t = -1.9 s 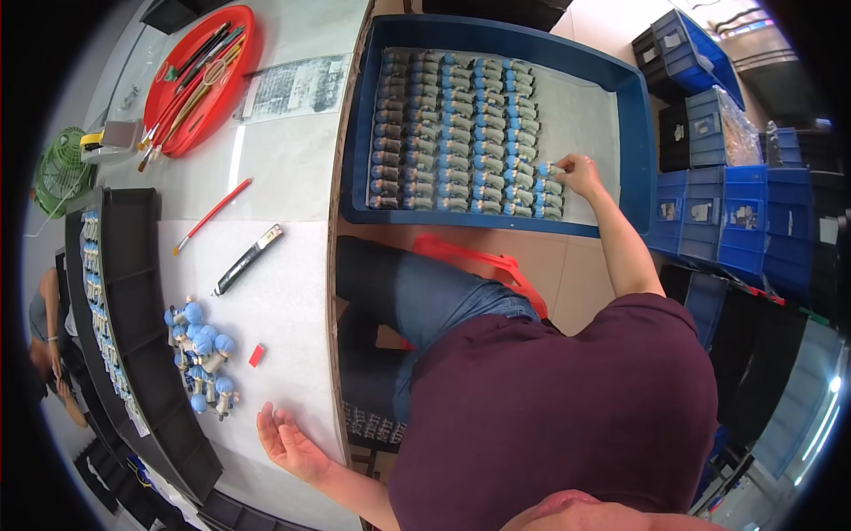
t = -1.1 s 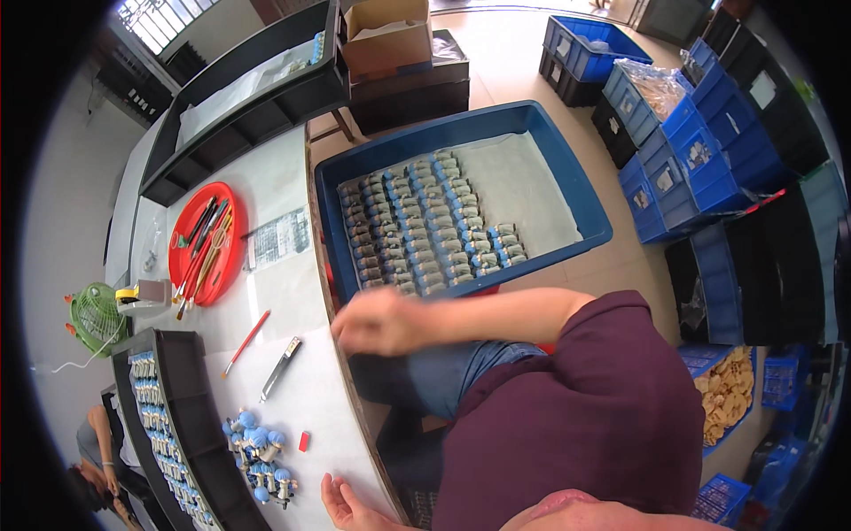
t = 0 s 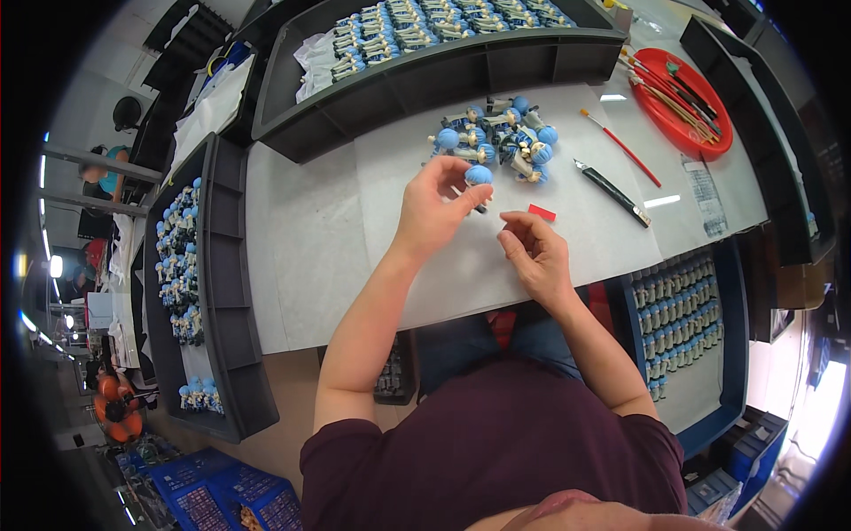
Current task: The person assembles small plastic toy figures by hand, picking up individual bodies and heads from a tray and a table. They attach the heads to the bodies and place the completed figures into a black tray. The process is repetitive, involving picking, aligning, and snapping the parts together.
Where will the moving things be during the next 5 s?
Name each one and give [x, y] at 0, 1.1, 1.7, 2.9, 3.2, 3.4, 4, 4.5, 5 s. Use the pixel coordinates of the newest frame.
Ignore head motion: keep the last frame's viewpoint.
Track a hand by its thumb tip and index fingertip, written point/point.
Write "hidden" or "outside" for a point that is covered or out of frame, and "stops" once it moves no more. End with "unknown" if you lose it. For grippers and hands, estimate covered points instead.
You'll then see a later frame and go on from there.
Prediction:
blue-haired toy figure: [477, 185] [485, 222] [484, 220] [490, 228] [477, 219] [479, 217] [481, 218] stops
left hand: [485, 191]/[477, 177] [460, 209]/[472, 194] [466, 227]/[466, 194] [479, 240]/[481, 209] [463, 228]/[457, 190] [464, 228]/[457, 188] [468, 229]/[458, 189] [468, 231]/[459, 190] [468, 235]/[466, 195]
right hand: [501, 235]/[501, 219] [496, 247]/[501, 218] [494, 246]/[508, 206] [509, 235]/[509, 205] [522, 231]/[523, 204] [524, 234]/[526, 208] [507, 240]/[520, 206] [504, 241]/[516, 207] [501, 244]/[514, 208]

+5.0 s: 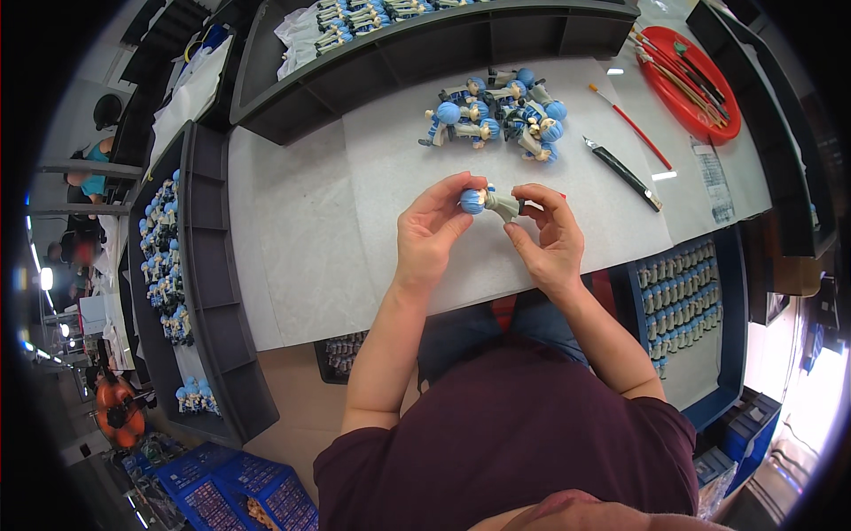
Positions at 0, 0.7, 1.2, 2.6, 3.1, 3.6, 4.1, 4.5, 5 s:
blue-haired toy figure: [489, 203] [483, 216] [485, 210] [487, 204] [596, 223] [666, 363] hidden hidden hidden
blue-haired toy figure: [441, 119] [441, 119] [441, 119] [441, 119] [441, 119] [441, 119] [441, 119] [436, 123] [458, 190]
left hand: [471, 217]/[469, 174] [449, 188]/[464, 208] [441, 188]/[469, 196] [470, 218]/[477, 186] [446, 221]/[452, 188] [437, 209]/[443, 188] [449, 218]/[453, 198] [435, 143]/[422, 119] [470, 197]/[456, 163]
right hand: [507, 227]/[522, 188] [508, 220]/[498, 206] [512, 216]/[499, 207] [500, 236]/[522, 182] [596, 239]/[617, 220] [666, 367]/[673, 365] [659, 365]/[664, 365] [717, 292]/[727, 283] [482, 237]/[483, 208]

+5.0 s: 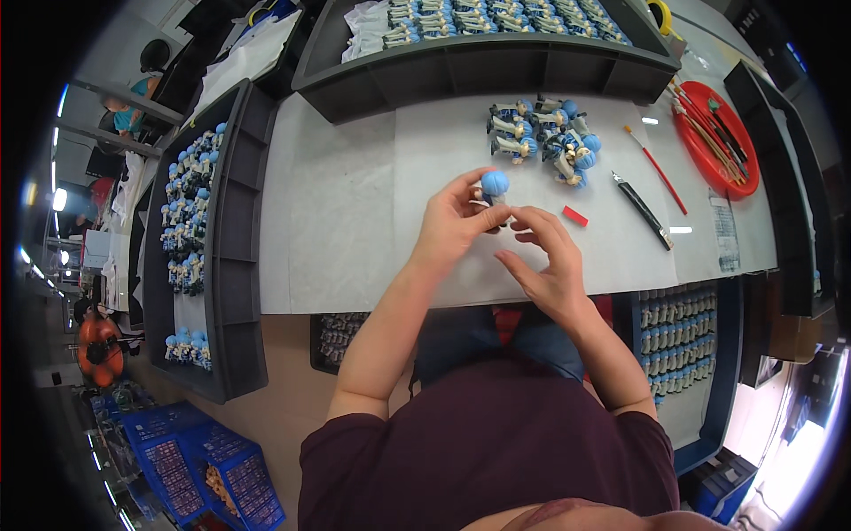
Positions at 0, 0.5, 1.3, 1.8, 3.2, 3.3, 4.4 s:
blue-haired toy figure: [495, 196] [500, 214] [497, 217] [498, 215] [498, 211] [498, 211] [512, 223]
left hand: [504, 204]/[496, 173] [486, 201]/[494, 186] [479, 198]/[497, 187] [480, 197]/[495, 186] [478, 202]/[485, 183] [479, 203]/[485, 184] [500, 221]/[500, 206]
right hand: [508, 243]/[515, 215] [514, 236]/[511, 215] [516, 235]/[517, 215] [505, 243]/[514, 214] [508, 238]/[525, 206] [508, 238]/[526, 206] [577, 219]/[580, 203]

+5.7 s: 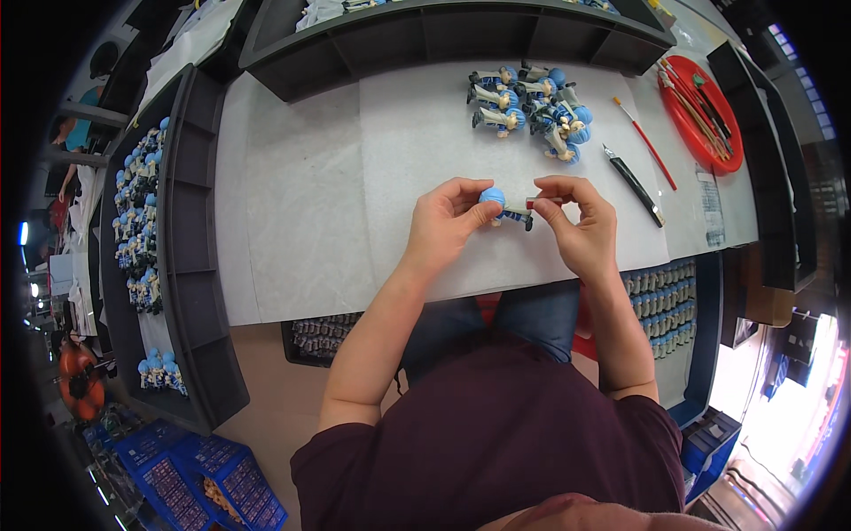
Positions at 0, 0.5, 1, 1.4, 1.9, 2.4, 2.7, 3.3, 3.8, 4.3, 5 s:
blue-haired toy figure: [504, 208] [504, 205] [504, 209] [505, 210] [508, 212] [505, 215] [500, 218] [507, 219] [501, 211] [503, 202] [599, 209]
small red and grey eraser block: [535, 203] [526, 196] [525, 201] [522, 198] [536, 191] [558, 214] [513, 215] [603, 190] [606, 202] stops
left hand: [497, 203]/[494, 184] [497, 207]/[494, 187] [498, 218]/[494, 195] [499, 219]/[494, 194] [498, 224]/[496, 198] [497, 231]/[498, 207] [496, 237]/[495, 214] [496, 232]/[499, 196] [489, 226]/[493, 185] [483, 197]/[490, 173] [466, 204]/[465, 195]
right hand: [535, 205]/[538, 185] [521, 197]/[535, 187] [530, 201]/[534, 197] [531, 201]/[532, 198] [543, 191]/[555, 191] [562, 208]/[586, 213] [530, 206]/[548, 207] [604, 189]/[613, 190] [522, 228]/[515, 206] [514, 230]/[530, 185] [619, 239]/[645, 223]

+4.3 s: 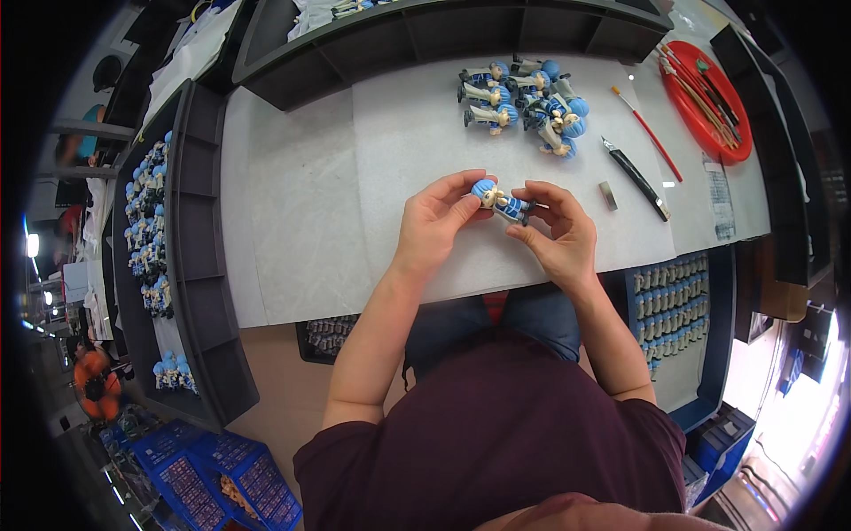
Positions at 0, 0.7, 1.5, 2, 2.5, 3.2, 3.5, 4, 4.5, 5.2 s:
blue-haired toy figure: hidden [652, 373] [652, 373] [652, 373] [649, 374] [641, 346] [540, 221] [452, 181] [454, 179] [516, 202]
blue-haired toy figure: hidden [657, 371] [657, 371] [657, 371] [657, 371] [657, 371] [659, 370] [643, 368] [640, 373] hidden
blue-haired toy figure: [499, 200] [598, 204] [656, 334] [665, 368] [665, 368] [665, 368] [665, 368] [665, 368] [665, 369] hidden
left hand: [477, 196]/[483, 172] [459, 204]/[460, 195] [448, 208]/[452, 196] [455, 207]/[459, 192] [484, 206]/[489, 195] [610, 341]/[626, 321] [566, 240]/[578, 220] [477, 188]/[476, 168] [477, 187]/[477, 168] [509, 218]/[506, 179]
right hand: [510, 228]/[525, 182] [620, 235]/[646, 218] [651, 368]/[657, 367] [664, 387]/[668, 385] [634, 380]/[638, 383] [626, 360]/[636, 349] [660, 371]/[666, 369] [638, 378]/[645, 377] [657, 373]/[664, 369] [683, 309]/[691, 300]

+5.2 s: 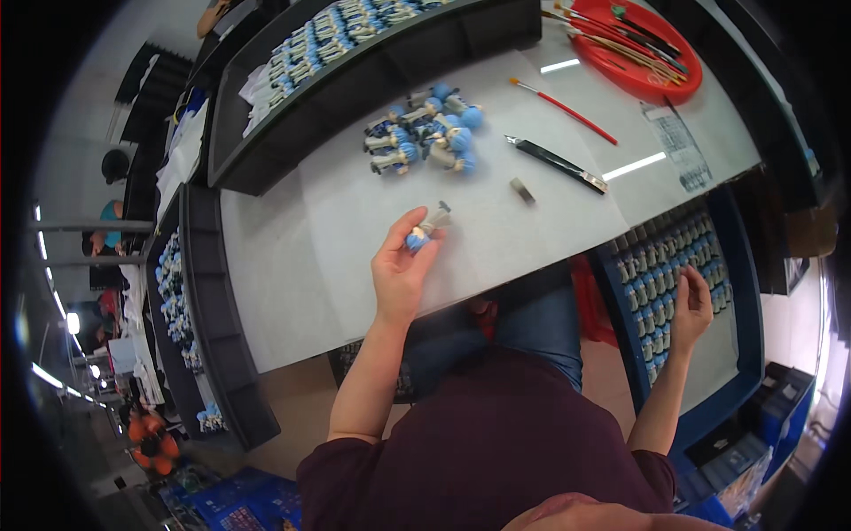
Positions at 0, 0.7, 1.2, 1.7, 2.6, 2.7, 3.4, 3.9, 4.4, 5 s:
blue-haired toy figure: [427, 228] [444, 236] [449, 244] stops
small red and grey eraser block: [523, 191] [519, 201] [454, 233] [470, 215] [458, 232] [459, 225] [454, 222] [480, 198] [449, 220] [449, 235]
left hand: [433, 243]/[423, 209] [450, 256]/[434, 228] [463, 267]/[440, 246] [464, 264]/[439, 241] [463, 266]/[442, 245] [463, 266]/[443, 245] [461, 263]/[442, 243] [464, 263]/[443, 246] [458, 263]/[442, 239] [459, 263]/[438, 241]
right hand: [681, 280]/[687, 268] [515, 201]/[514, 186] [456, 231]/[457, 221] [470, 213]/[469, 204] [461, 229]/[459, 223] [463, 227]/[459, 222] [459, 227]/[454, 224] [486, 197]/[481, 193] [456, 226]/[450, 222] [456, 227]/[451, 224]

